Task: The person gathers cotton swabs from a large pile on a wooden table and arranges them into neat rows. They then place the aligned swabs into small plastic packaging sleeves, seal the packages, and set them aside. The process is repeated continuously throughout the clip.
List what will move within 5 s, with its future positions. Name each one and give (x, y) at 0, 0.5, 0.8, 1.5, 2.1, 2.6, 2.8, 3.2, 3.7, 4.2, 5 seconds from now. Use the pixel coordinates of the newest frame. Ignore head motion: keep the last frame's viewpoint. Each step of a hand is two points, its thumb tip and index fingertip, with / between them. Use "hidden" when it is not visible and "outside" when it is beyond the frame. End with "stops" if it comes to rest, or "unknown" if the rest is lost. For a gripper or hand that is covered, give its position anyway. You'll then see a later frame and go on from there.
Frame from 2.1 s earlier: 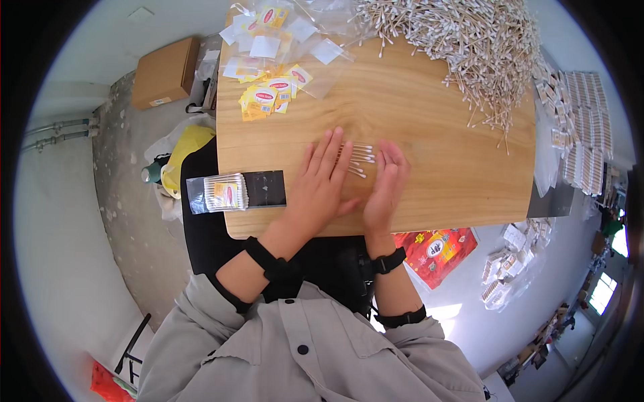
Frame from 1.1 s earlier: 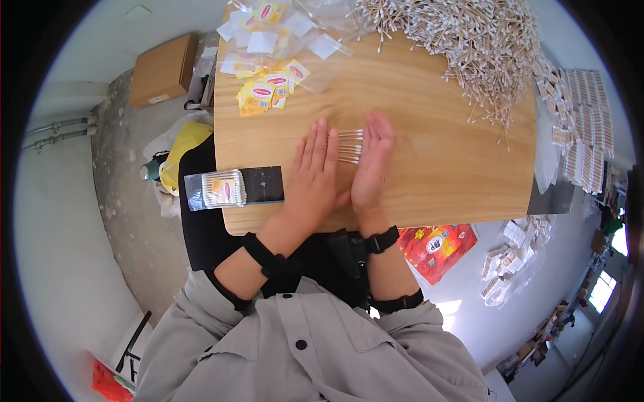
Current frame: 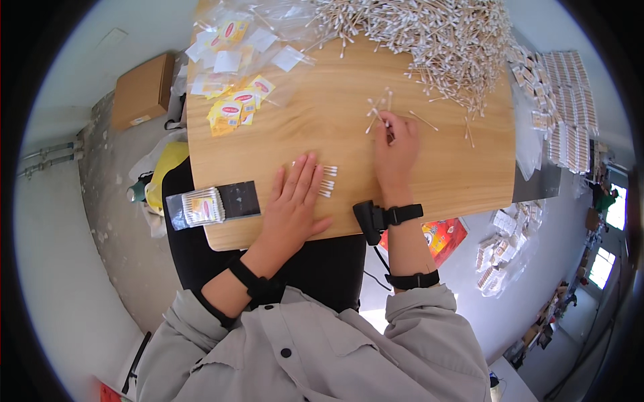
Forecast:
row of cotton swabs: (324, 181) (328, 181) (328, 181) (328, 176) (314, 175) (320, 177) (328, 177) (318, 174) (314, 173) (321, 176) (318, 179)
small bunch of cotton swabs: (380, 113) (333, 128) (315, 147) (311, 150) (315, 155) hidden hidden hidden hidden hidden hidden
single cotton swab: hidden hidden hidden hidden (312, 149) (323, 142) (331, 148) (325, 149) (317, 146) (324, 148) (379, 106)
left hand: (327, 223)/(318, 165) (333, 219)/(321, 165) (334, 219)/(321, 165) (334, 221)/(322, 164) (308, 202)/(285, 127) (332, 210)/(299, 131) (339, 221)/(319, 134) (319, 217)/(305, 134) (315, 211)/(287, 135) (329, 208)/(311, 142) (321, 204)/(304, 150)
right hand: (379, 123)/(380, 116) (342, 135)/(345, 127) (332, 143)/(334, 136) (334, 141)/(332, 129) (345, 150)/(346, 144) (375, 149)/(367, 134) (378, 152)/(367, 132) (363, 156)/(359, 132) (367, 152)/(359, 129) (335, 146)/(338, 136) (364, 159)/(349, 137)

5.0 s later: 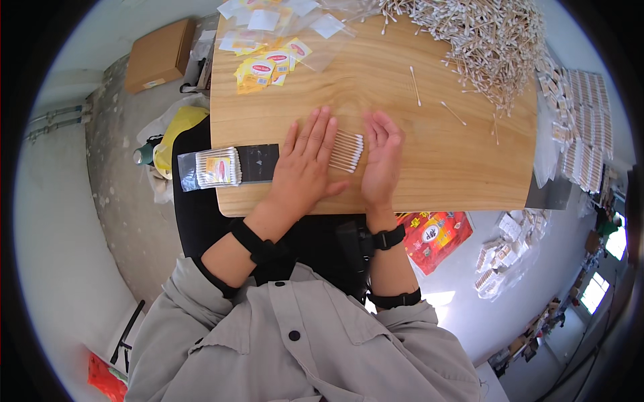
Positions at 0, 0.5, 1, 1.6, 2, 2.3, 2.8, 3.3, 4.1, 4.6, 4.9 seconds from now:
row of cotton swabs: (344, 151) (342, 151) (277, 162) (284, 160) (281, 159) (278, 160) (271, 161) (262, 161) (262, 163) (241, 163) (261, 160)
cotton swab packet with yellow label: (216, 167) (216, 167) (216, 167) (216, 167) (216, 167) (216, 167) (216, 167) (226, 161) (233, 163) stops
left hand: (343, 177)/(334, 118) (336, 183)/(332, 127) (285, 191)/(263, 144) (303, 201)/(272, 143) (302, 198)/(272, 142) (299, 204)/(271, 148) (289, 212)/(264, 155) (188, 148)/(200, 148) (203, 146)/(214, 151) stops
right hand: (397, 135)/(382, 112) (384, 138)/(376, 112) (293, 146)/(290, 122) (318, 132)/(329, 110) (300, 135)/(300, 106) (292, 130)/(295, 106) (289, 129)/(294, 106) (288, 129)/(289, 106) (286, 130)/(285, 107) (259, 131)/(257, 108) (288, 135)/(294, 116)

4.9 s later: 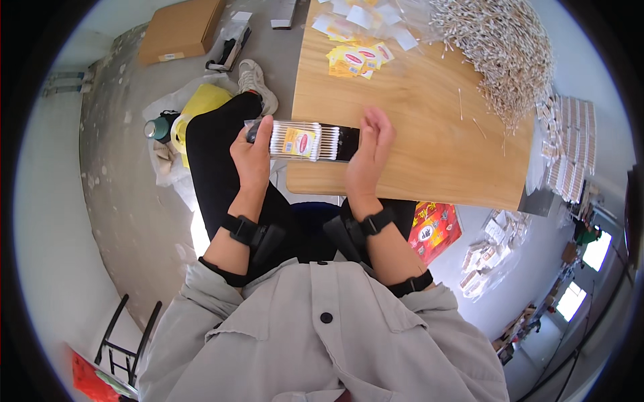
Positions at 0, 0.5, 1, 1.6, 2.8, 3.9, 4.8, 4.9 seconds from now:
cotton swab packet with yellow label: (295, 140) (297, 141) (294, 142) (292, 142) (292, 143) (294, 141) (270, 139) (270, 140)
left hand: (267, 118)/(271, 125) (268, 119)/(272, 127) (267, 119)/(272, 128) (264, 120)/(268, 131) (263, 119)/(270, 134) (284, 139)/(279, 134) (278, 137)/(276, 132) (280, 137)/(277, 132)
right hand: (365, 124)/(369, 108) (346, 131)/(350, 112) (325, 131)/(329, 109) (323, 126)/(325, 103) (347, 111)/(338, 88) (332, 121)/(331, 97) (292, 118)/(295, 91) (292, 118)/(295, 91)

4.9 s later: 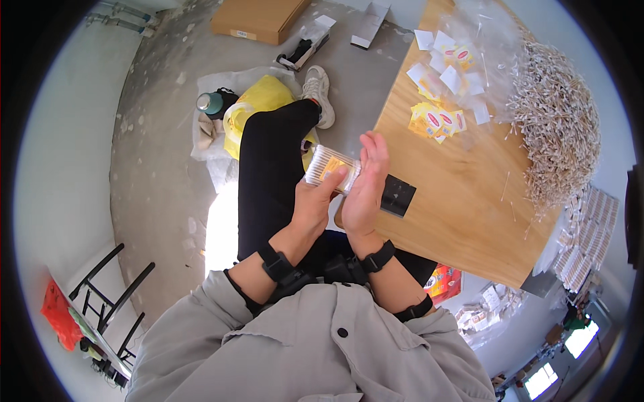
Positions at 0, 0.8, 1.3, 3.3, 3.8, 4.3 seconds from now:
cotton swab packet with yellow label: (333, 170) (335, 204) (386, 220) (428, 224) stops
left hand: (342, 169)/(338, 161) (348, 215)/(353, 189) (397, 228)/(402, 207) (412, 220)/(418, 216) (409, 219)/(416, 217) (415, 227)/(417, 224)
right hand: (365, 161)/(372, 131) (365, 232)/(370, 215) (408, 249)/(419, 237) (439, 231)/(443, 227) (437, 230)/(440, 227) (428, 230)/(431, 226)

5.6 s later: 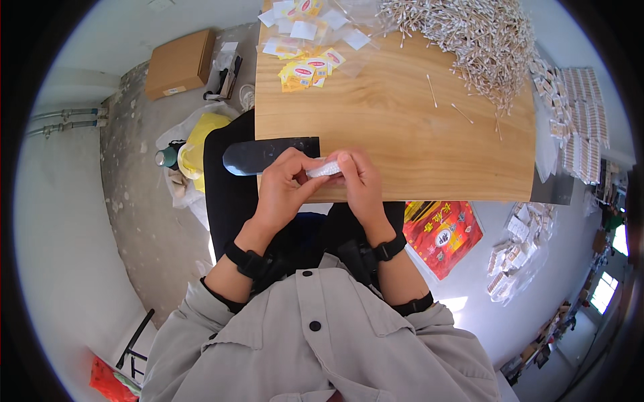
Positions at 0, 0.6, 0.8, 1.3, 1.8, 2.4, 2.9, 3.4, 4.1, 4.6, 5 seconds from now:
cotton swab packet with yellow label: (325, 170) (331, 169) (330, 169) (328, 169) (329, 166) (324, 166) (349, 163) (354, 176) (354, 176) (352, 172) (368, 173)
left hand: (321, 182)/(320, 164) (323, 163)/(321, 166) (322, 162)/(321, 160) (331, 176)/(327, 161) (325, 171)/(326, 157) (319, 174)/(317, 161) (352, 182)/(334, 153) (363, 180)/(358, 160) (361, 183)/(355, 164) (369, 180)/(357, 159) (373, 185)/(375, 157)
right hand: (344, 154)/(330, 158) (340, 160)/(330, 163) (340, 154)/(328, 158) (347, 152)/(329, 157) (338, 171)/(334, 159) (332, 171)/(330, 163) (373, 168)/(359, 147) (364, 172)/(337, 160) (363, 173)/(346, 156) (364, 171)/(351, 152) (371, 170)/(356, 153)

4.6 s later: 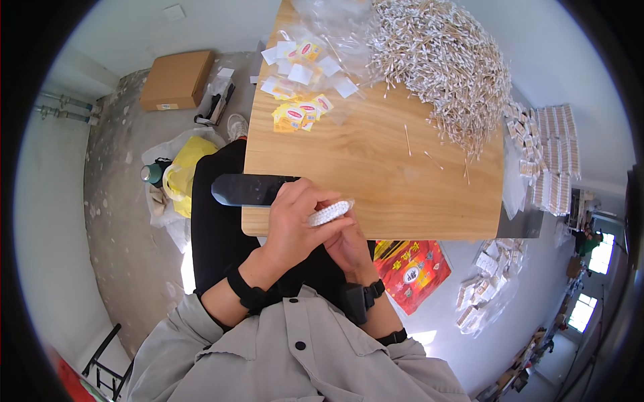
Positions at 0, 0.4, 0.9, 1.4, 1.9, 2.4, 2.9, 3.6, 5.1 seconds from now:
cotton swab packet with yellow label: (330, 212) (345, 213) (332, 205) (324, 210) (342, 223) hidden hidden hidden hidden
empty clear plastic sleeve: hidden hidden hidden hidden hidden hidden hidden (297, 173) (300, 207)
left hand: (346, 220)/(337, 201) (349, 224)/(353, 200) (333, 198)/(322, 198) (318, 188)/(317, 203) (300, 193)/(300, 192) (278, 181)/(282, 181) (256, 180)/(259, 182) (299, 178)/(304, 176) (305, 228)/(303, 180)
right hand: (340, 211)/(330, 193) (346, 211)/(334, 195) (347, 214)/(341, 199) (350, 192)/(338, 200) (349, 220)/(354, 220) (446, 179)/(442, 175) (332, 142)/(343, 130) (297, 206)/(302, 199) (310, 202)/(307, 207)

